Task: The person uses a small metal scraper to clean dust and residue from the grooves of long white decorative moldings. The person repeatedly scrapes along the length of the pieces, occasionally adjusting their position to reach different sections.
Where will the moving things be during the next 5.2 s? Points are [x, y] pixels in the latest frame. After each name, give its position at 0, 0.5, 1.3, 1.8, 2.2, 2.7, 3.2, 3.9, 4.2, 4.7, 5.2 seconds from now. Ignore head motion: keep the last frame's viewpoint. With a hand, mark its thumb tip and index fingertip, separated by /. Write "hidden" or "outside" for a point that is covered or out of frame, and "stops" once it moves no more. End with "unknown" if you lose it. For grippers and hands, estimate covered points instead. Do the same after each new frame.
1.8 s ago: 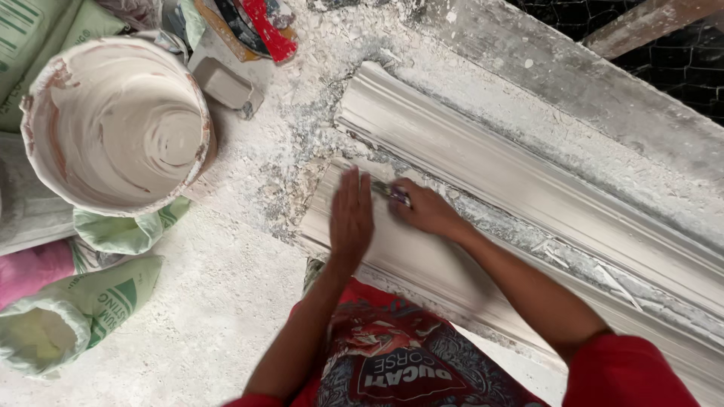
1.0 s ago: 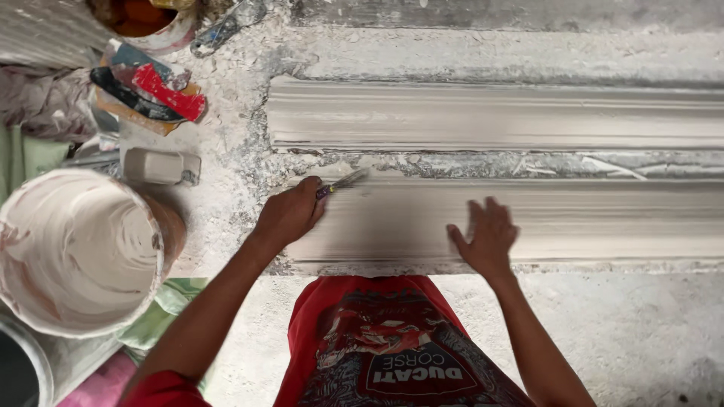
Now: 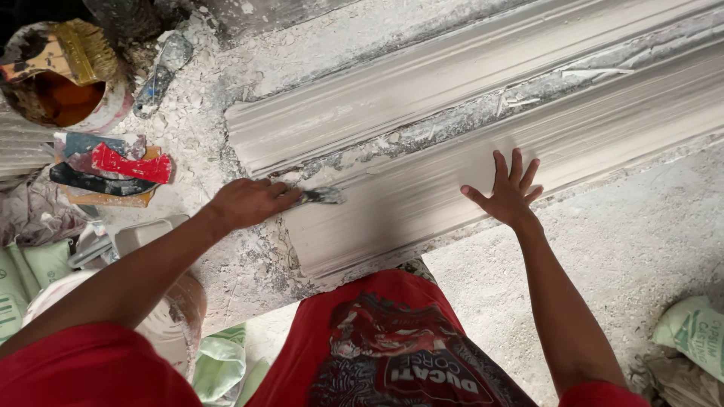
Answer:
small metal scraper with dark handle: [303, 196] [298, 195] [430, 149] [447, 141] [458, 127] [521, 107] [614, 73] [674, 57] [664, 59] outside [723, 36]
left hand: [290, 201]/[307, 189] [278, 197]/[301, 188] [414, 154]/[416, 149] [429, 144]/[440, 137] [441, 134]/[453, 121] [499, 109]/[515, 96] [603, 77]/[594, 68] [649, 62]/[662, 54] [633, 63]/[651, 54] outside [702, 42]/[719, 29]
right hand: [462, 194]/[499, 154] [460, 195]/[495, 155] [455, 195]/[491, 157] [442, 195]/[487, 157] [538, 161]/[581, 123] [589, 146]/[642, 110] [583, 146]/[629, 112] [677, 112]/[677, 106] [713, 100]/outside outside outside

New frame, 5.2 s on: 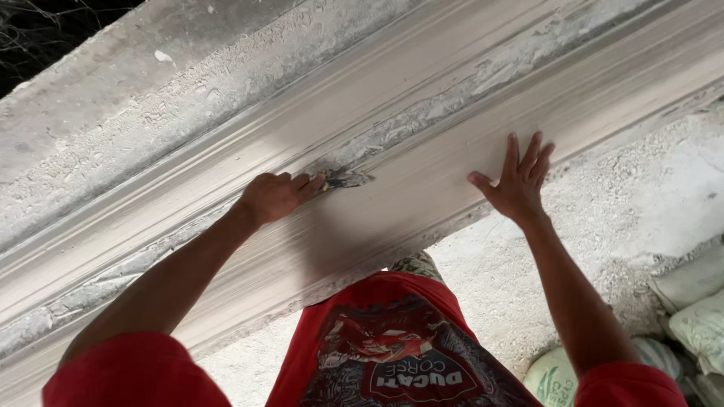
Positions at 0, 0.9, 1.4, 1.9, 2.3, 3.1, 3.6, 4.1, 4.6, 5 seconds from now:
small metal scraper with dark handle: [330, 181] [433, 130] [421, 135] [497, 96] [569, 56] [631, 25] outside outside [637, 20] [490, 117]
left hand: [298, 195]/[321, 175] [407, 139]/[423, 123] [397, 146]/[420, 126] [467, 106]/[487, 88] [547, 66]/[559, 50] [606, 31]/[618, 16] [645, 5]/outside outside [625, 41]/[629, 22] [488, 136]/[480, 117]
right hand: [471, 180]/[516, 135] [467, 178]/[512, 135] [613, 121]/[650, 86] [644, 73]/[684, 35] [634, 78]/[671, 42] [620, 86]/[659, 48] [618, 85]/[655, 49] [614, 82]/[650, 46] [626, 72]/[661, 37] [646, 56]/[686, 19]

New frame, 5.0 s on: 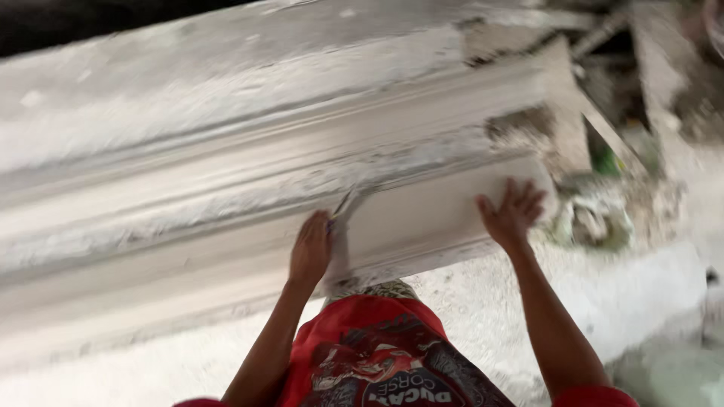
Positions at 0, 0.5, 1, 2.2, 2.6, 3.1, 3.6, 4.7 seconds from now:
small metal scraper with dark handle: [336, 215] [351, 275] [385, 291] [537, 207] [532, 204] [544, 205] [531, 196] [556, 188]
left hand: [332, 231]/[327, 212] [353, 296]/[347, 285] [394, 332]/[381, 303] [473, 185]/[466, 169] [469, 191]/[463, 174] stops
right hand: [478, 197]/[515, 175] [376, 265]/[373, 250] [390, 307]/[388, 276] [551, 217]/[537, 208] [545, 216]/[532, 206] [551, 213]/[538, 205] [545, 204]/[531, 199] [569, 198]/[553, 196]

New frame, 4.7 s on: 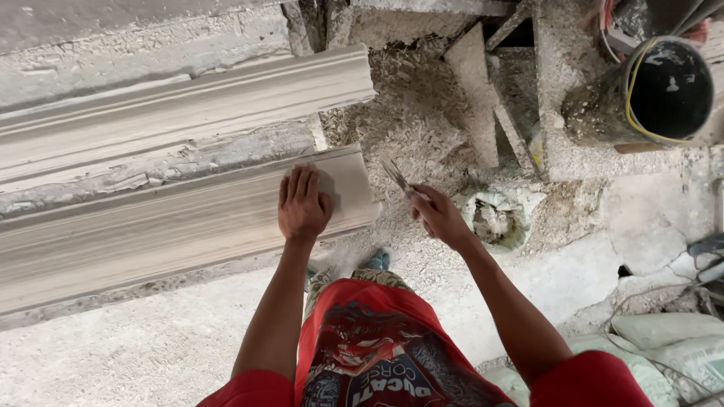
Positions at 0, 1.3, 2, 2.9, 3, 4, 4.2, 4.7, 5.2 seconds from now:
small metal scraper with dark handle: [408, 189] [391, 244] [392, 241] [414, 246] [399, 243] [400, 242] [409, 242] [402, 237] [400, 215]
right hand: [417, 200]/[409, 196] [399, 255]/[396, 244] [403, 253]/[400, 242] [408, 251]/[406, 240] [407, 252]/[404, 242] [406, 251]/[402, 240] [409, 252]/[406, 242] [403, 240]/[400, 229] [404, 229]/[400, 220]

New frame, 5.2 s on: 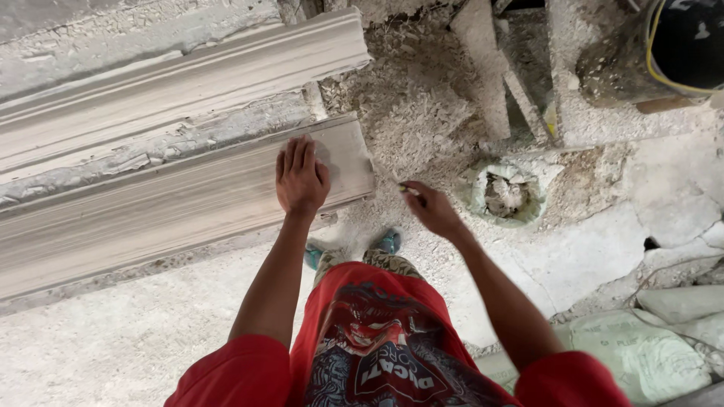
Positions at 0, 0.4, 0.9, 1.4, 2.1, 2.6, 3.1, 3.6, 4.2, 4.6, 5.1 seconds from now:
small metal scraper with dark handle: [404, 188] [417, 192] [404, 190] [423, 186] [396, 159] [400, 151] [401, 159] [292, 242] outside [48, 390] outside
left hand: [317, 158]/[311, 139] [316, 159]/[311, 140] [319, 161]/[313, 141] [319, 162]/[313, 142] [322, 160]/[315, 139] [327, 161]/[318, 139] [337, 152]/[328, 134] [288, 252]/[291, 239] [111, 406]/[122, 397] [54, 389]/[54, 385] outside
right hand: [408, 201]/[404, 193] [414, 203]/[408, 194] [412, 199]/[408, 190] [417, 194]/[412, 184] [400, 163]/[396, 156] [405, 155]/[399, 158] [408, 160]/[406, 175] [305, 269]/[293, 250] [137, 343]/[144, 329] [13, 339]/[7, 334] outside

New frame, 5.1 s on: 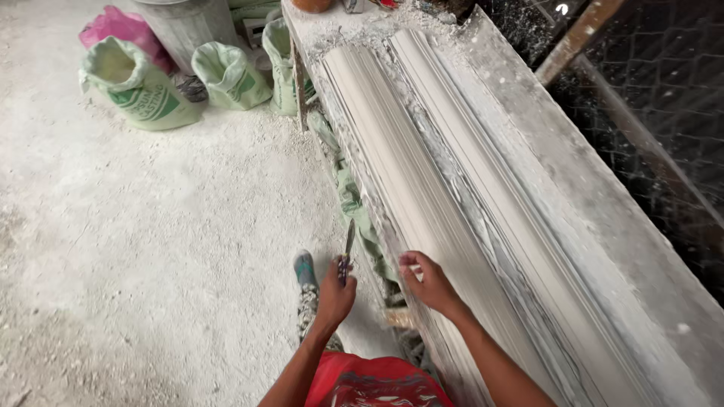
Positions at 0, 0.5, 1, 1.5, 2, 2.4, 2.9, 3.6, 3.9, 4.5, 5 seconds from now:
small metal scraper with dark handle: [345, 258] [349, 134] [334, 110] [333, 111] [324, 88] [331, 140] [320, 147] [333, 106] [346, 136] [357, 164] [362, 175]
left hand: [349, 275]/[340, 255] [356, 151]/[344, 134] [340, 124]/[330, 112] [334, 117]/[327, 111] [327, 102]/[323, 95] [330, 148]/[326, 144] [312, 156]/[315, 147] [316, 100]/[325, 107] [331, 130]/[339, 136] [340, 158]/[352, 164] [344, 172]/[353, 177]
right hand: [402, 269]/[401, 258] [375, 157]/[381, 136] [376, 161]/[382, 143] [377, 162]/[383, 144] [378, 163]/[384, 146] [370, 161]/[381, 143] [370, 170]/[386, 153] [384, 236]/[417, 247] [380, 237]/[415, 244] [370, 225]/[406, 234] [335, 216]/[355, 227]

